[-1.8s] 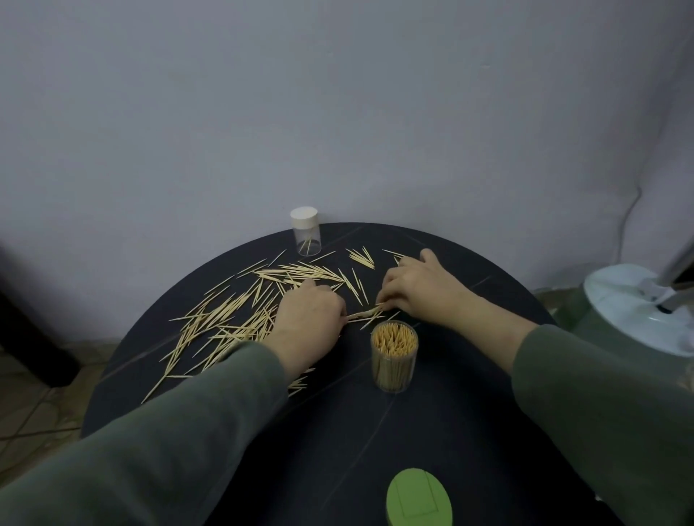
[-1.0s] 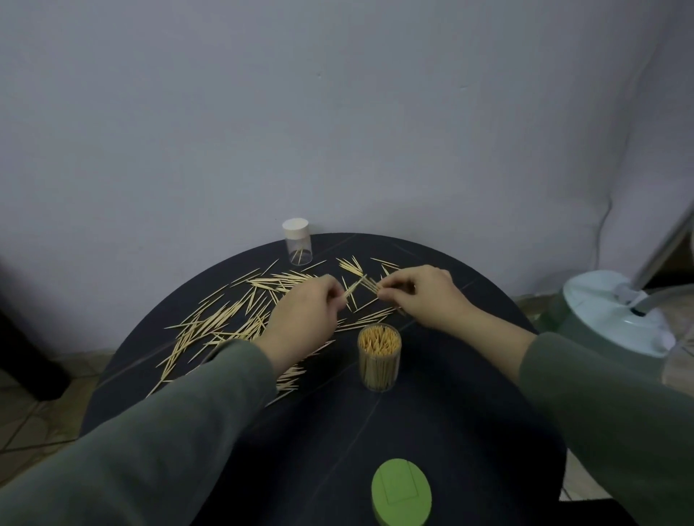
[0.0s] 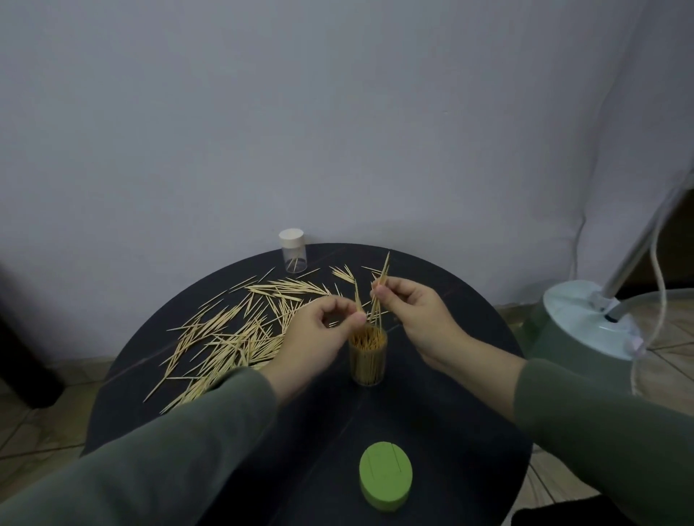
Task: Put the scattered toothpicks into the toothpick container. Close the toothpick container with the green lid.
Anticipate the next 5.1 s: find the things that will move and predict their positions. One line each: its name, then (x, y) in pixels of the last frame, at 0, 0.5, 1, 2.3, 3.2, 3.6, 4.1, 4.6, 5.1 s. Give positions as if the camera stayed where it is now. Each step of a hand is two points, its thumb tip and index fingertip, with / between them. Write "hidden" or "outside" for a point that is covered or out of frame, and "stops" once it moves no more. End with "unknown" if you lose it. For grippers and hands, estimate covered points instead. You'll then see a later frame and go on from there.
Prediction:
green lid: (385, 474) (385, 474) (385, 474) (385, 474) (385, 474) (385, 474) (386, 471) (363, 328) (366, 334)
small bunch of toothpicks: (380, 287) (371, 316) hidden hidden hidden hidden hidden hidden hidden
left hand: (363, 315)/(364, 314) (362, 316)/(358, 279) (369, 343)/(379, 311) (371, 360)/(369, 302) (367, 359)/(372, 325) (370, 379)/(378, 336) (387, 491)/(406, 425) (376, 350)/(372, 303) (373, 361)/(373, 317)
right hand: (376, 288)/(368, 282) (365, 322)/(362, 320) (366, 348)/(360, 311) (368, 361)/(355, 326) (368, 364)/(357, 332) (368, 364)/(356, 333) (368, 365)/(356, 330) (366, 367)/(359, 341) (366, 367)/(357, 336)

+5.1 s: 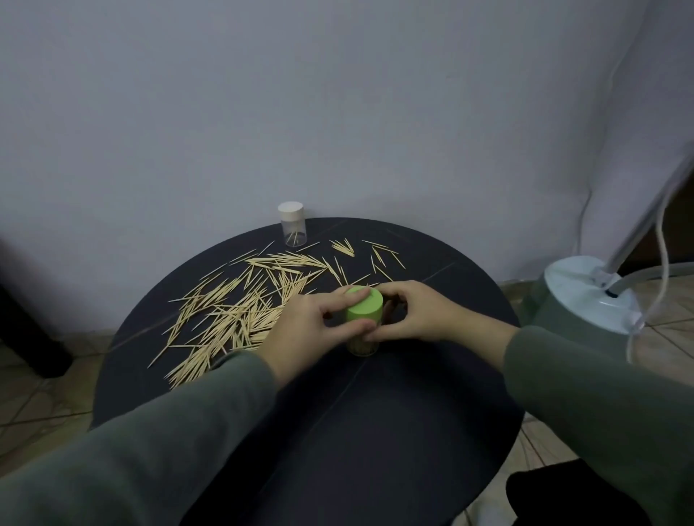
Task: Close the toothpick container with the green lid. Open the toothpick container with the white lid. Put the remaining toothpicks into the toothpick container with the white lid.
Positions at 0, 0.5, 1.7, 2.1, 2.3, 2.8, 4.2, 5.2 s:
clear container full of toothpicks: (362, 335) (350, 270) (319, 232) stops
green lid: (364, 304) (357, 245) (321, 215) stops
clear container with few toothpicks: (294, 232) (294, 232) (293, 235) (291, 221) (298, 216) (319, 277) (341, 338) (341, 338)
white lid: (291, 210) (291, 210) (290, 215) (289, 198) (306, 197) (332, 238) (389, 333) (389, 333)
small bunch of toothpicks: hidden hidden hidden hidden hidden hidden (345, 246) (351, 266)
left hand: (371, 330)/(371, 287) (320, 250)/(321, 236) (303, 229)/(284, 202) (304, 215)/(282, 192) (319, 216)/(304, 194) (340, 278)/(333, 261) (333, 268)/(350, 255) (332, 261)/(355, 253)
right hand: (364, 335)/(355, 307) (348, 271)/(350, 244) (313, 231)/(323, 217) (318, 192)/(330, 178) (295, 193)/(307, 177) (313, 231)/(331, 254) (380, 269)/(380, 260) (372, 252)/(376, 255)

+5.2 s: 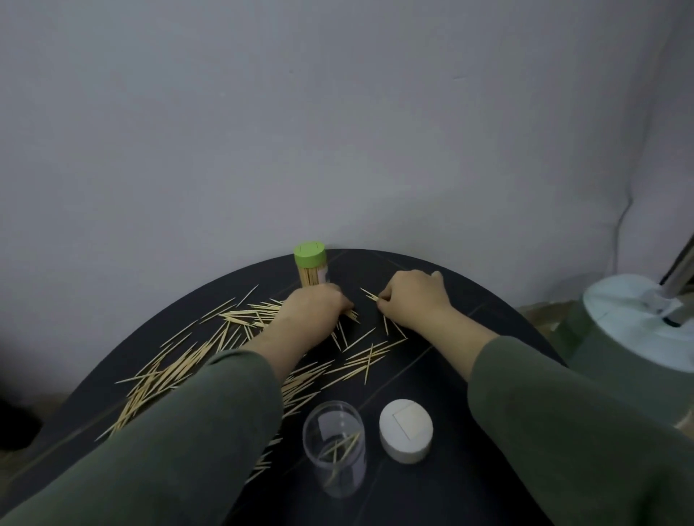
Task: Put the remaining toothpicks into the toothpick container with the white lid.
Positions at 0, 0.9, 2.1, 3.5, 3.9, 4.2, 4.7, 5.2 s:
small bunch of toothpicks: (350, 313) (301, 364) (312, 355) (313, 355) (307, 354) (304, 347) (288, 349) (319, 393)
small bunch of toothpicks: (374, 297) (371, 336) (353, 337) (340, 349) (336, 344) (330, 343) (336, 333) (338, 389)
left hand: (326, 310)/(355, 296) (281, 360)/(325, 338) (314, 358)/(320, 341) (293, 351)/(294, 344) (292, 347)/(290, 336) (296, 342)/(298, 339) (283, 329)/(295, 324) (313, 394)/(326, 385)
right hand: (376, 295)/(382, 297) (356, 365)/(372, 325) (352, 342)/(347, 315) (347, 343)/(348, 343) (337, 339)/(341, 346) (332, 337)/(329, 335) (331, 332)/(316, 328) (334, 398)/(315, 390)

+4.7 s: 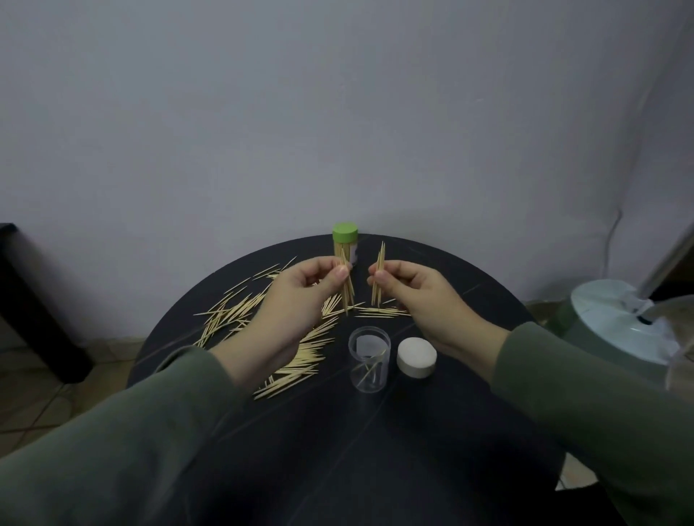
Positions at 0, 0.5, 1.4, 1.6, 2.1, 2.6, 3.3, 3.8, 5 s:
small bunch of toothpicks: (347, 282) (362, 317) hidden hidden hidden hidden hidden hidden hidden
small bunch of toothpicks: (378, 275) (376, 314) hidden hidden hidden hidden hidden hidden hidden
small bunch of toothpicks: hidden hidden (338, 312) (338, 312) (356, 307) (368, 312) (361, 317) (357, 311) (364, 312)
left hand: (344, 269)/(353, 265) (359, 316)/(366, 314) (337, 319)/(336, 302) (342, 321)/(335, 296) (362, 308)/(355, 288) (369, 306)/(369, 304) (355, 308)/(353, 303) (349, 307)/(343, 303) (363, 323)/(367, 322)
right hand: (374, 275)/(367, 270) (373, 320)/(361, 313) (384, 316)/(378, 299) (389, 314)/(385, 288) (392, 306)/(393, 297) (390, 302)/(383, 296) (399, 310)/(398, 300) (401, 312)/(401, 300) (370, 315)/(356, 316)

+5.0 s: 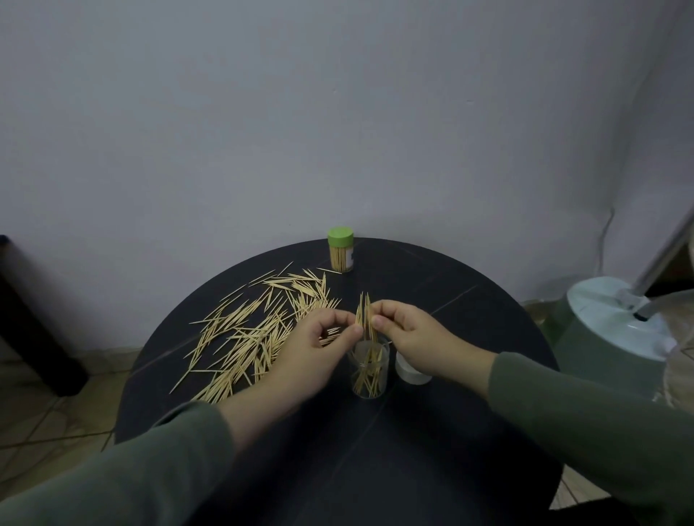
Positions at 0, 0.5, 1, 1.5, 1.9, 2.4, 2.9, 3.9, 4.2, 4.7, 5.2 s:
pile of loose toothpicks: (260, 333) (260, 333) (260, 333) (260, 333) (271, 314) (276, 311) (272, 317) (263, 330) (274, 337) (292, 334) (297, 335)
left hand: (359, 327)/(364, 327) (340, 319)/(349, 312) (294, 384)/(295, 368) (311, 320)/(301, 323) (294, 269)/(278, 261) (302, 274)/(304, 267) (276, 279)/(266, 272) (266, 302)/(266, 305) (282, 309)/(286, 307) (300, 304)/(293, 293) (305, 305)/(302, 294)
right hand: (366, 320)/(352, 321) (376, 315)/(369, 314) (374, 327)/(370, 329) (325, 301)/(324, 294) (308, 274)/(318, 268) (302, 283)/(315, 280) (305, 293)/(302, 288) (280, 303)/(281, 292) (305, 305)/(306, 300) (332, 291)/(333, 284) (329, 306)/(325, 294)

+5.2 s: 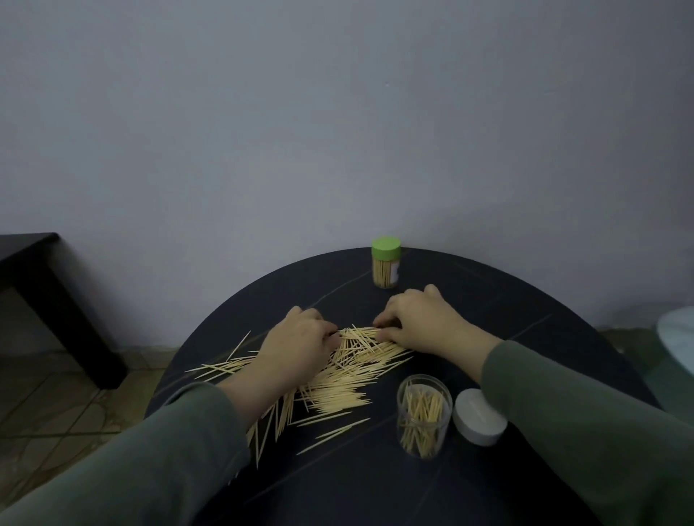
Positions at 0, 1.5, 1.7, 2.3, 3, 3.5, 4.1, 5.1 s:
small bunch of toothpicks: hidden (339, 331) (347, 330) (351, 356) (398, 323) (416, 353) hidden hidden
small bunch of toothpicks: (368, 330) (390, 331) (398, 332) (397, 349) (447, 330) (433, 359) hidden hidden
pile of loose toothpicks: (336, 371) (283, 399) stops
left hand: (344, 328)/(341, 313) (338, 321)/(332, 312) (343, 321)/(336, 313) (353, 351)/(347, 353) (395, 312)/(407, 313) (416, 347)/(426, 344) (423, 374)/(423, 367) (422, 385)/(427, 382)
right hand: (372, 330)/(367, 314) (394, 329)/(393, 323) (403, 332)/(400, 323) (401, 347)/(402, 342) (438, 337)/(431, 326) (427, 378)/(419, 361) (422, 401)/(425, 361) (416, 434)/(414, 387)

